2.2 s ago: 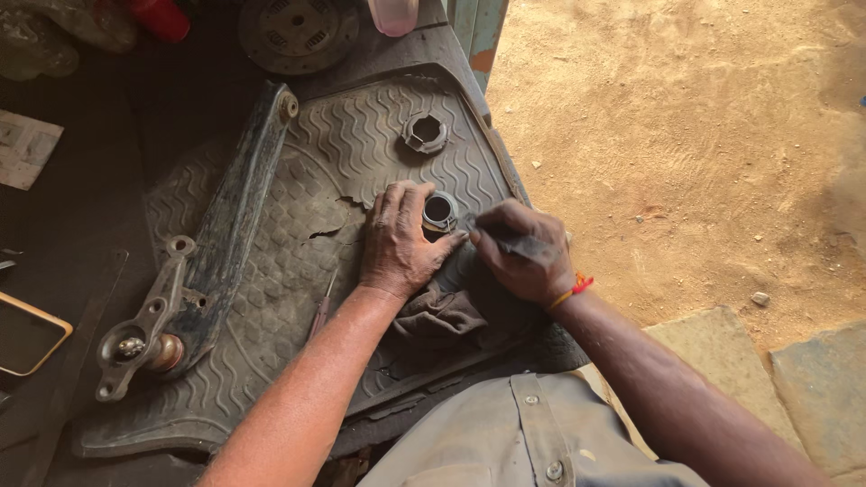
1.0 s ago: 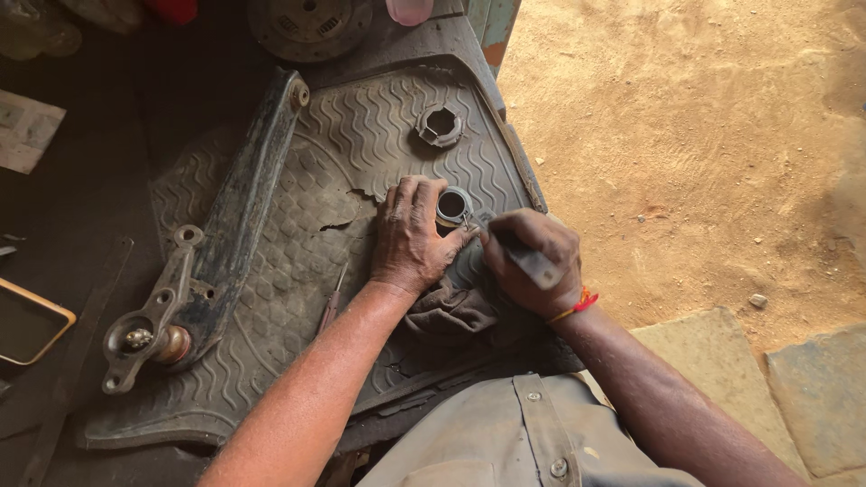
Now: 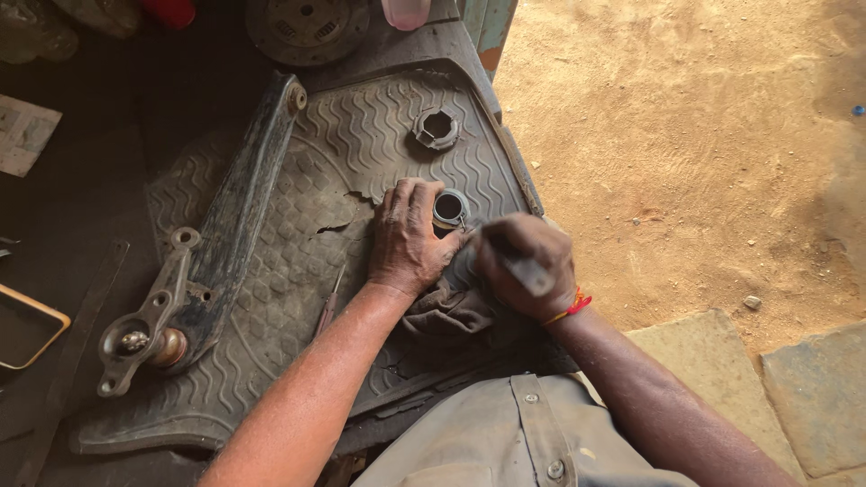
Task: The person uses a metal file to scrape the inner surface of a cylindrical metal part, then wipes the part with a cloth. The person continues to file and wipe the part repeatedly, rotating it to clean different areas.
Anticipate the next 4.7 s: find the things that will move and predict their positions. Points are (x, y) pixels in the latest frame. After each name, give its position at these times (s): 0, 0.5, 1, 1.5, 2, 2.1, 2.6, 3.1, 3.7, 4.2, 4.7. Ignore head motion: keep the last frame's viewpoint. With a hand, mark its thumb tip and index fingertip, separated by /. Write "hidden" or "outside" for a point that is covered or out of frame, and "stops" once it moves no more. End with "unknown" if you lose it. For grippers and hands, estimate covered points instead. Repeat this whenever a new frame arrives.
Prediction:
flat metal file blade: (517, 262) (539, 246) (539, 246) (537, 246) (514, 256) (509, 263) (511, 259) (523, 237) (554, 229) (557, 229) (522, 238)
brown cloth rag: (447, 314) (447, 314) (447, 314) (447, 314) (447, 314) (447, 314) (447, 314) (447, 314) (458, 297) (379, 223) hidden
left hand: (471, 230)/(442, 187) (471, 238)/(458, 188) (476, 222)/(446, 199) (469, 235)/(440, 188) (475, 231)/(437, 192) (479, 231)/(434, 194) (477, 231)/(434, 192) (468, 235)/(435, 190) (472, 295)/(473, 280) (409, 239)/(377, 182) (466, 228)/(452, 188)
right hand: (480, 242)/(487, 233) (495, 222)/(505, 216) (494, 222)/(506, 218) (489, 226)/(501, 222) (479, 237)/(487, 221) (475, 245)/(484, 229) (480, 238)/(487, 224) (493, 222)/(499, 207) (518, 216)/(517, 204) (513, 221)/(515, 206) (479, 225)/(490, 213)

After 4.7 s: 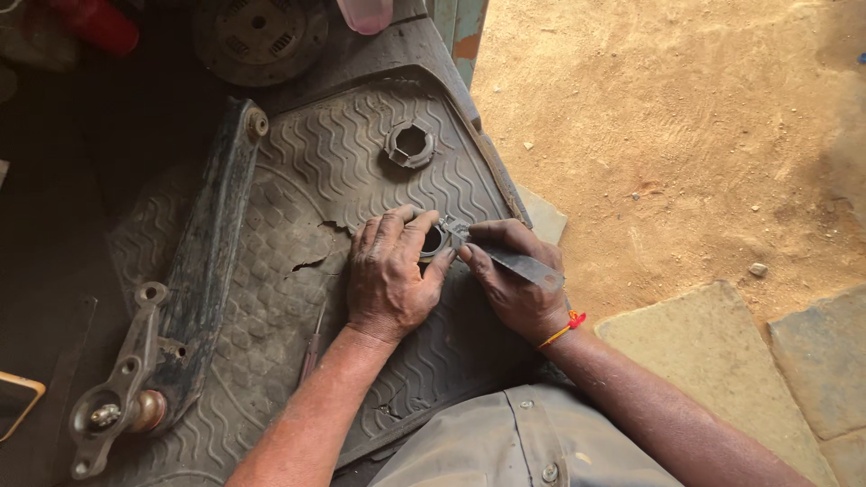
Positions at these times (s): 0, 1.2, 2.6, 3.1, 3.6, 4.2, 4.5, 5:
flat metal file blade: (510, 260) (515, 244) (520, 246) (528, 248) (525, 251) (523, 253) (523, 257) (537, 255)
brown cloth rag: hidden hidden hidden hidden (311, 205) (306, 234) stops
left hand: (450, 251)/(431, 210) (448, 262)/(425, 197) (444, 265)/(426, 198) (425, 278)/(413, 224) (351, 230)/(335, 200) (440, 275)/(416, 208) (451, 278)/(419, 216) (446, 277)/(420, 221)
right hand: (463, 249)/(474, 235) (479, 239)/(477, 219) (478, 230)/(473, 221) (488, 233)/(484, 222) (486, 235)/(481, 222) (483, 240)/(482, 228) (484, 238)/(480, 235) (481, 248)/(484, 231)

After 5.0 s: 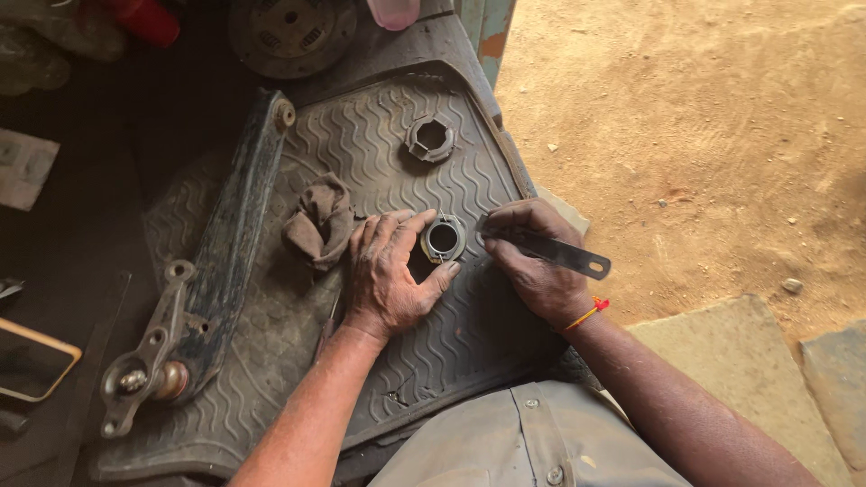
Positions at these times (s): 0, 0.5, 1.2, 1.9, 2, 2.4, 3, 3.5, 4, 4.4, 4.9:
flat metal file blade: (545, 249) (523, 237) (510, 231) (539, 242) (546, 248) (534, 241) (533, 247) (537, 235) (528, 237) stops
left hand: (454, 269)/(430, 213) (451, 266)/(434, 217) (442, 272)/(441, 217) (444, 272)/(437, 217) (451, 272)/(437, 215) (452, 272)/(441, 211) (452, 270)/(442, 211) (447, 270)/(429, 202) (460, 258)/(429, 212) (447, 264)/(428, 199) (434, 264)/(433, 216)
right hand: (489, 241)/(493, 224) (477, 232)/(486, 226) (470, 227)/(476, 216) (488, 243)/(487, 225) (495, 251)/(495, 234) (487, 246)/(486, 228) (484, 241)/(489, 233) (485, 233)/(490, 218) (478, 233)/(483, 223) stops

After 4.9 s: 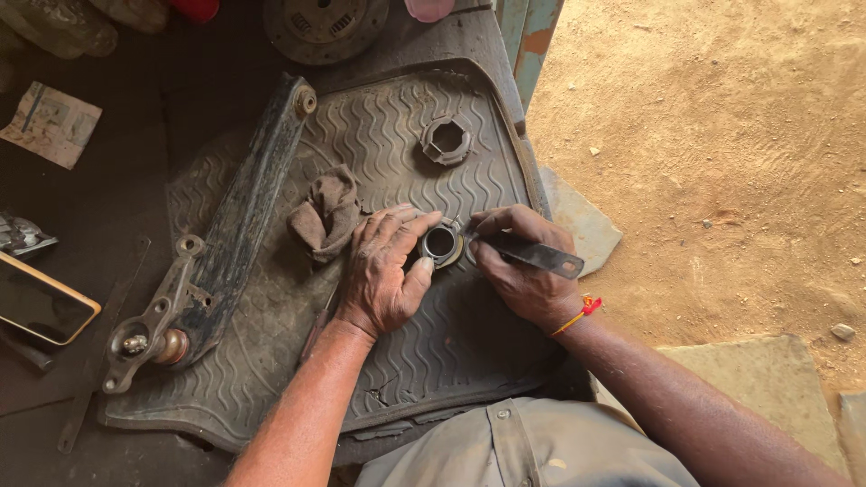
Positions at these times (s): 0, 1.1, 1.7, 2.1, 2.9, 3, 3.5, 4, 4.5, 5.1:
flat metal file blade: (525, 252) (535, 250) (536, 217) (504, 178) (500, 184) (492, 189) (519, 179) (517, 198) (496, 175) (492, 170)
left hand: (428, 263)/(434, 214) (460, 269)/(424, 216) (446, 269)/(420, 212) (440, 266)/(415, 213) (444, 263)/(413, 217) (444, 263)/(414, 216) (441, 272)/(410, 210) (436, 265)/(408, 197) (441, 264)/(417, 218) (444, 261)/(417, 218)
right hand: (474, 241)/(483, 231) (481, 242)/(485, 226) (485, 235)/(491, 212) (463, 211)/(468, 205) (458, 219)/(458, 218) (456, 227)/(458, 224) (475, 210)/(477, 209) (474, 228)/(479, 220) (460, 216)/(464, 212) (460, 209)/(458, 210)

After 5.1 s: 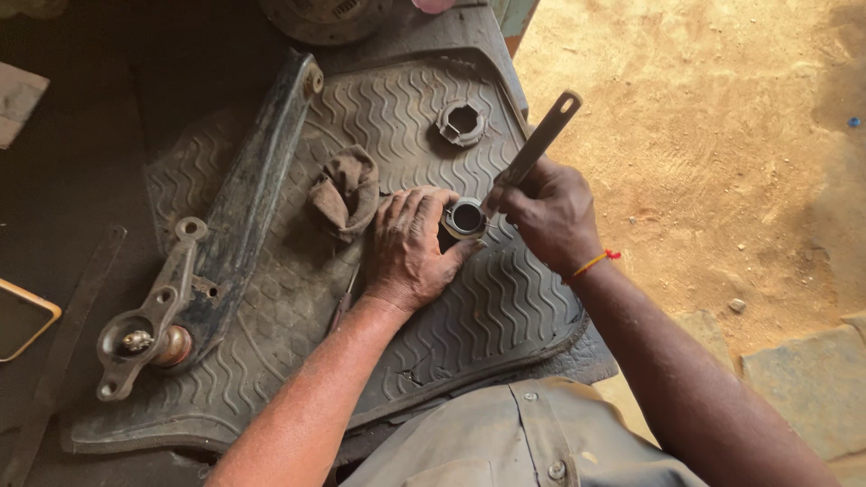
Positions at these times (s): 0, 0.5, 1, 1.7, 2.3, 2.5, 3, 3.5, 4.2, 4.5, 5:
flat metal file blade: (532, 150) (517, 157) (531, 164) (539, 161) (540, 166) (522, 171) (547, 160) (540, 162) (554, 148) (531, 162) (518, 167)
right hand: (498, 188)/(496, 189) (491, 199)/(488, 199) (493, 197)/(492, 199) (498, 198)/(501, 196) (496, 197)/(499, 195) (483, 212)/(485, 209) (504, 198)/(504, 197) (497, 201)/(497, 199) (512, 184)/(511, 178) (495, 198)/(500, 186) (480, 213)/(488, 200)

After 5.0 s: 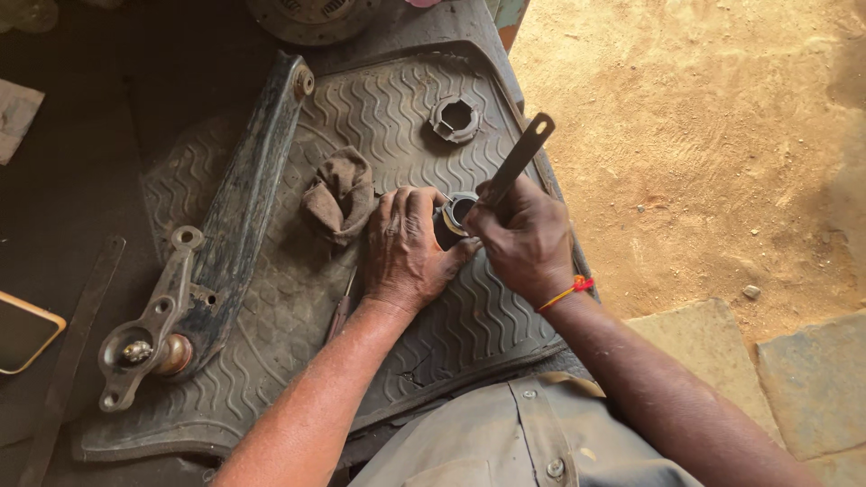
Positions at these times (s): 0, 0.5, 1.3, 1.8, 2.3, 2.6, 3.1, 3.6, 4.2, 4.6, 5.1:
flat metal file blade: (513, 165) (530, 156) (525, 164) (527, 165) (539, 158) (530, 158) (533, 159) (508, 149) (529, 195) (399, 279) (442, 304)
brown cloth rag: (338, 195) (338, 195) (338, 195) (338, 195) (338, 195) (338, 195) (338, 195) (338, 195) (338, 195) (321, 183) (569, 185)
left hand: (489, 244)/(435, 200) (475, 243)/(441, 197) (483, 242)/(439, 203) (475, 246)/(447, 195) (480, 242)/(446, 194) (473, 249)/(444, 184) (474, 244)/(442, 187) (477, 240)/(446, 182) (458, 244)/(430, 188) (315, 191)/(298, 170) (488, 224)/(445, 169)
right hand: (475, 211)/(483, 198) (493, 196)/(499, 185) (484, 199)/(489, 185) (491, 202)/(495, 192) (494, 196)/(501, 181) (494, 196)/(498, 185) (496, 195)/(502, 184) (488, 197)/(486, 188) (510, 235)/(504, 220) (429, 299)/(424, 259) (580, 193)/(581, 150)

